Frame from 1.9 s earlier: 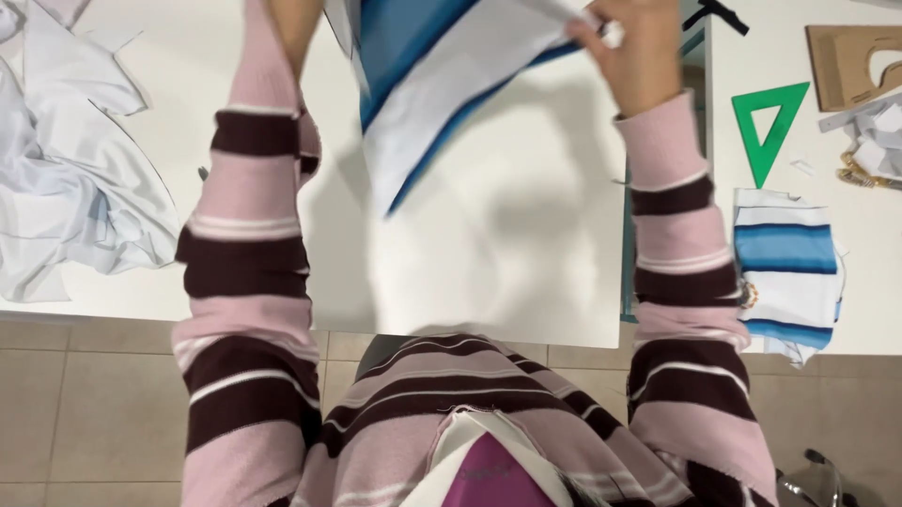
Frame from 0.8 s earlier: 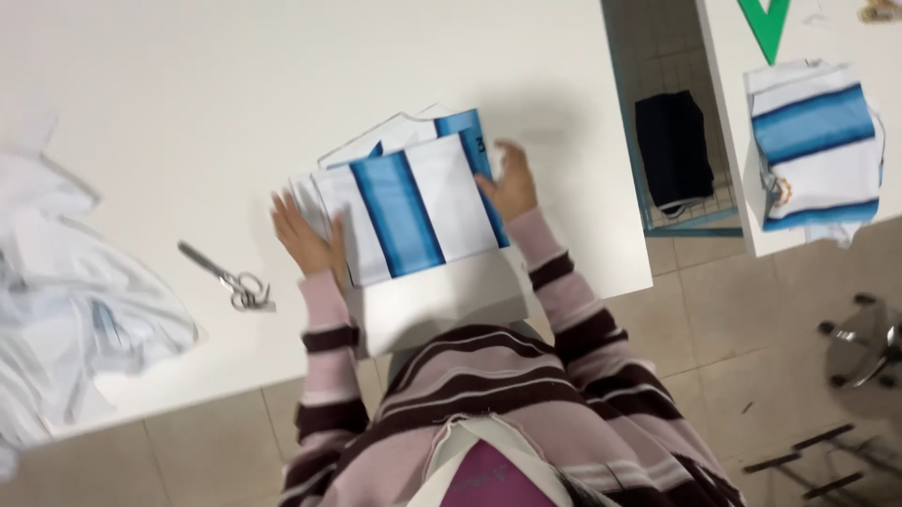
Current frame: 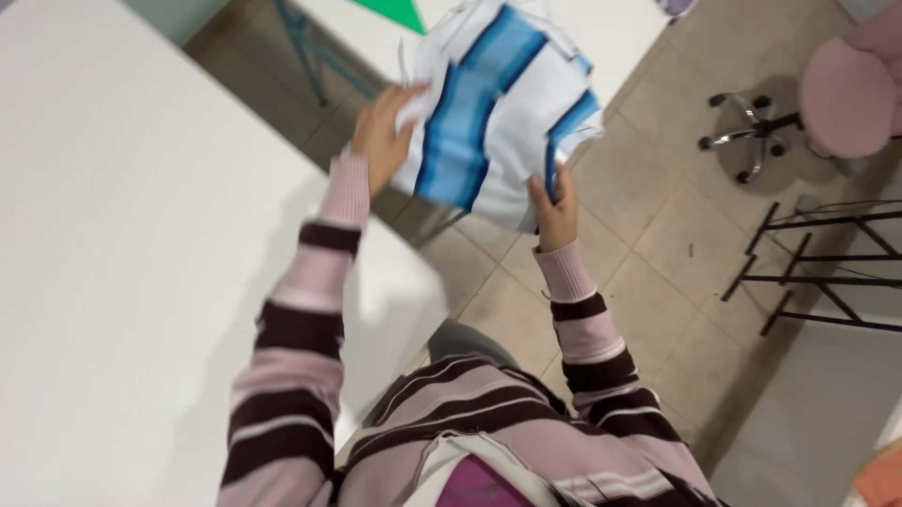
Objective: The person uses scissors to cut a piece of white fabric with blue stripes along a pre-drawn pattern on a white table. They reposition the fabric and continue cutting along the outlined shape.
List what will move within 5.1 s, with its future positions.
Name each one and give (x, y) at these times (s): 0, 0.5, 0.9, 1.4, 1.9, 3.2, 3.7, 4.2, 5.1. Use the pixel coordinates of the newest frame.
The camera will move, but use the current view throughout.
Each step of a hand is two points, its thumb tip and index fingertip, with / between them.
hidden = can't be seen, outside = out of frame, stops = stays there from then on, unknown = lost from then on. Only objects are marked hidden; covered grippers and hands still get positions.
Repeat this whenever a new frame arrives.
blue and white striped jersey panels: (490, 124) (509, 38) stops
metal scissors: outside outside outside outside outside hidden hidden hidden (18, 391)
left hand: (410, 129)/(425, 93) (422, 128)/(426, 93) (251, 453)/(213, 446) outside (201, 408)/(192, 395) outside unknown
right hand: (528, 186)/(534, 169) (549, 233)/(542, 232) (374, 242)/(367, 239) (160, 439)/(125, 441) (229, 354)/(227, 342) (329, 69)/(321, 82) unknown

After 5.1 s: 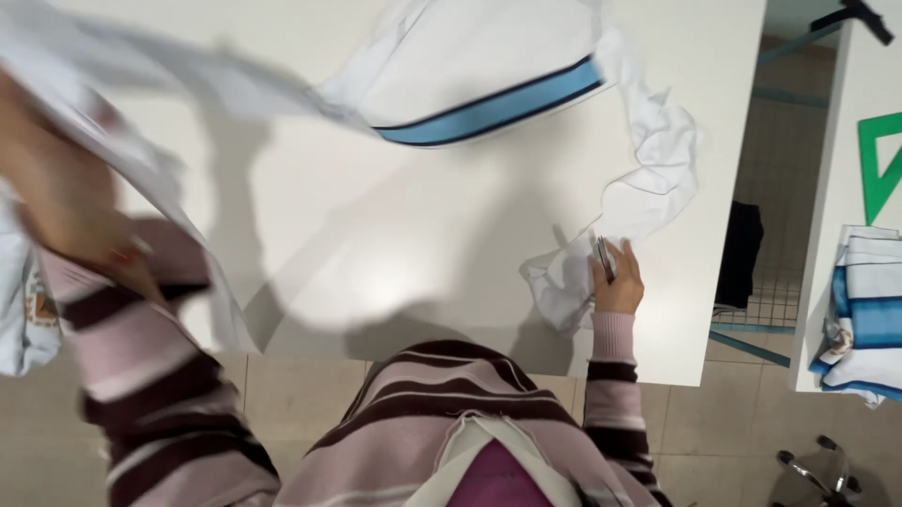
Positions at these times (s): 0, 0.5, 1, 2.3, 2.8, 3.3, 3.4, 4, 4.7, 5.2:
metal scissors: (605, 258) (621, 292) (831, 219) hidden hidden (823, 217) (810, 241) (620, 286) (467, 361) (568, 261)
white fabric with blue-banded sleeve outlines: (381, 92) (325, 50) (305, 57) hidden hidden (431, 38) (407, 93) (378, 138) (376, 136) (355, 130)
left hand: outside/(52, 78) (106, 22)/(92, 3) (243, 112)/(258, 100) unknown
right hand: (593, 260)/(608, 243) (661, 268)/(646, 266) outside/(892, 211) unknown

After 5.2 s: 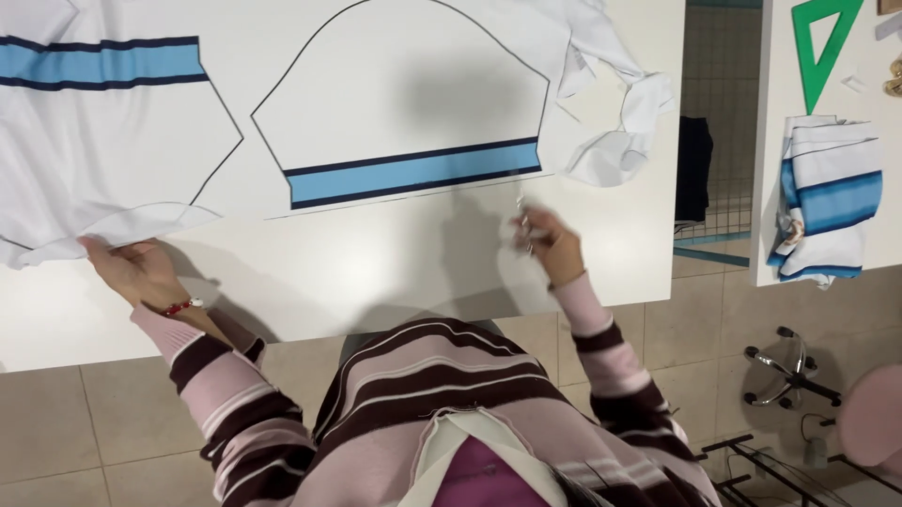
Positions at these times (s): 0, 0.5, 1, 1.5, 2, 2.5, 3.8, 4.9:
metal scissors: (524, 225) (600, 73) outside (524, 156) (462, 281) (349, 388) (285, 372) (296, 376)
white fabric with blue-banded sleeve outlines: (268, 127) (290, 104) (265, 117) (269, 180) (290, 217) (109, 304) stops
left hand: (94, 233)/(105, 218) (131, 244)/(115, 246) (187, 242)/(129, 259) (292, 230)/(259, 205) (268, 263)/(264, 237) (256, 368)/(273, 353) (239, 383)/(260, 352) (242, 378)/(261, 350)
right hand: (524, 240)/(522, 214) (587, 89)/(591, 86) (583, 12)/outside (526, 168)/(526, 150) (448, 294)/(453, 282) (337, 411)/(341, 403) (263, 404)/(276, 410) (273, 410)/(293, 419)

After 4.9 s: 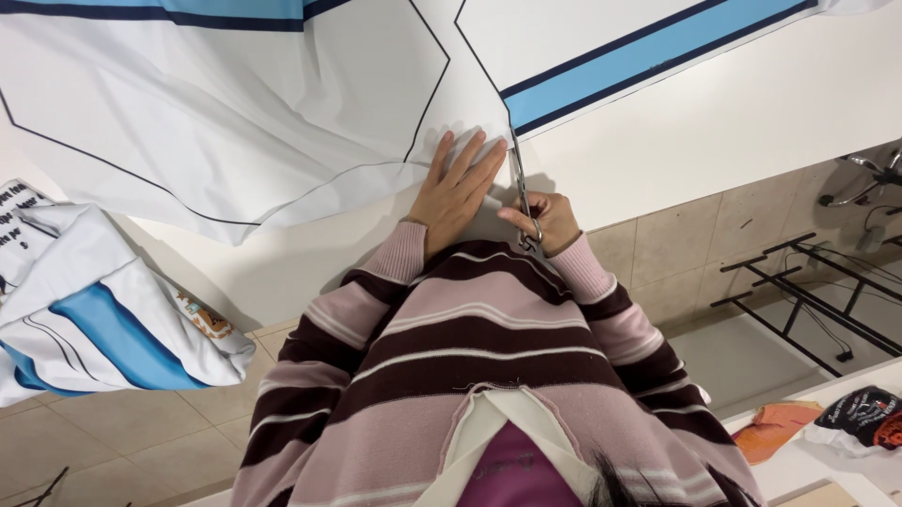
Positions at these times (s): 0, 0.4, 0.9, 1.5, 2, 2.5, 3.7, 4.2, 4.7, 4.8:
metal scissors: (520, 180) (520, 163) (520, 164) (531, 153) (542, 144) (549, 149) (545, 123) (533, 97) stops
right hand: (502, 214)/(518, 225) (506, 195)/(512, 208) (504, 197)/(518, 211) (525, 185)/(528, 198) (533, 182)/(548, 184) (537, 186)/(554, 185) (534, 163)/(551, 165) (523, 142)/(542, 147) stops

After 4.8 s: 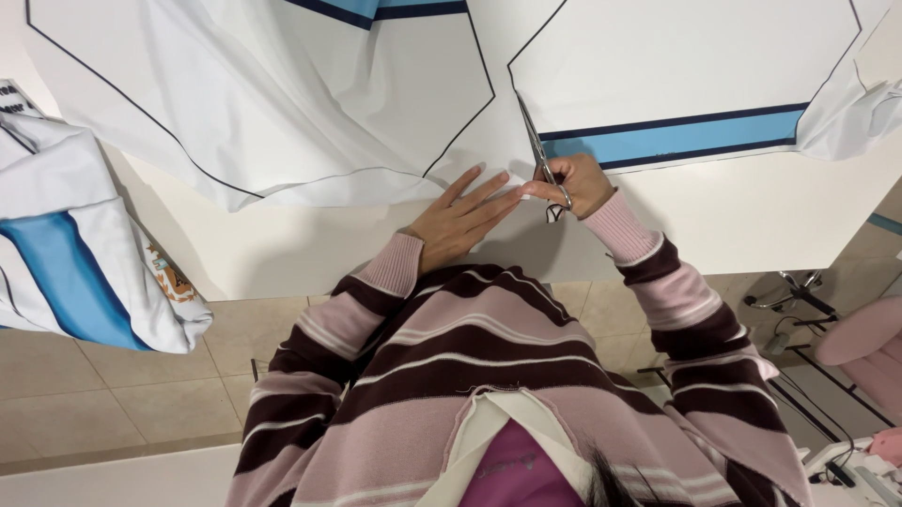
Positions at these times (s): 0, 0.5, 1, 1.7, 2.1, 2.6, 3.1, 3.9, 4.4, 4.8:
metal scissors: (540, 152) (532, 130) (532, 132) (531, 115) (537, 129) (821, 34) outside (630, 153) (519, 188) (530, 169)
white fabric with blue-banded sleeve outlines: (502, 89) (502, 89) (502, 89) (502, 89) (502, 89) (499, 26) (459, 52) (489, 77) (485, 105) (490, 106)
left hand: (485, 217)/(516, 196) (483, 217)/(516, 199) (485, 217)/(517, 199) (488, 221)/(519, 202) (442, 160)/(441, 104) (433, 14)/outside (427, 143)/(367, 103) (456, 184)/(437, 123) (475, 170)/(462, 113) (479, 170)/(460, 112)
right hand: (525, 190)/(541, 195) (518, 168)/(531, 176) (518, 169)/(537, 180) (515, 150)/(533, 161) (532, 165)/(530, 163) (771, 24)/(837, 22) outside (599, 162)/(627, 138) (511, 210)/(508, 209) (516, 196)/(518, 202)

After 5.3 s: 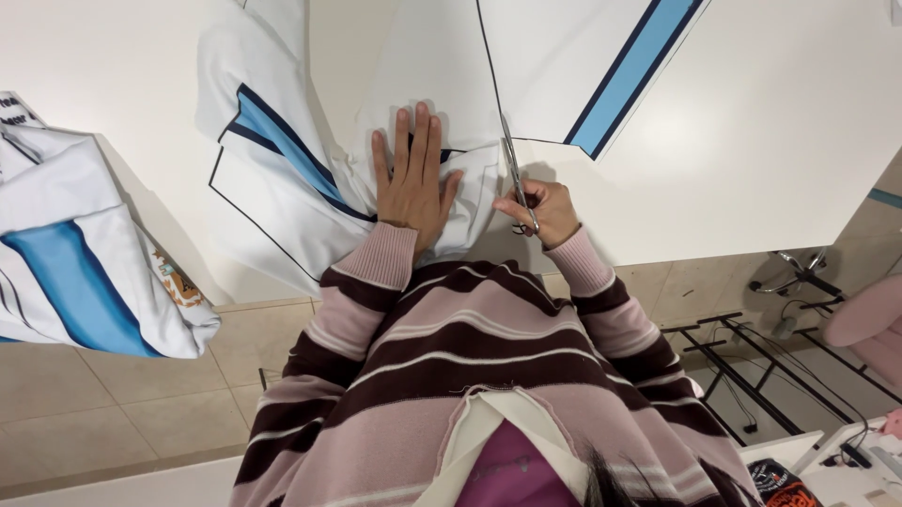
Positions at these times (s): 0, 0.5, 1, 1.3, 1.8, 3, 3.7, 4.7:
metal scissors: (514, 172) (511, 160) (510, 149) (513, 151) (506, 129) (507, 107) (506, 90) (555, 130)
right hand: (495, 204)/(509, 211) (497, 192)/(504, 205) (489, 182)/(503, 193) (491, 185)/(506, 196) (487, 162)/(498, 176) (485, 143)/(501, 157) (488, 123)/(502, 141) (523, 152)/(535, 140)

